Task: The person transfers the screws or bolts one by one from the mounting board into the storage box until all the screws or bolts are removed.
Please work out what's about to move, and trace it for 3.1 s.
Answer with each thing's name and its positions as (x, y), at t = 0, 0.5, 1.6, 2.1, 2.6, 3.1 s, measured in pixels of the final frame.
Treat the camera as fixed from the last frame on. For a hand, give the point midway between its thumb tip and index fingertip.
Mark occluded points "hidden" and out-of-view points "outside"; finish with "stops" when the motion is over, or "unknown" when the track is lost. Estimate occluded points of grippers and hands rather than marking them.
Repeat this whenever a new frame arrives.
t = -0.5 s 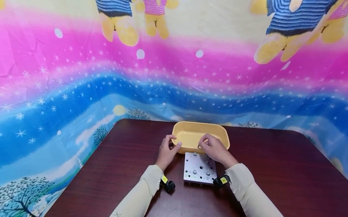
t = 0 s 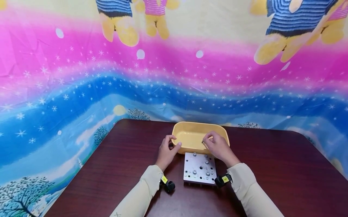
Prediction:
right hand: (206, 140) (211, 138) (213, 136) stops

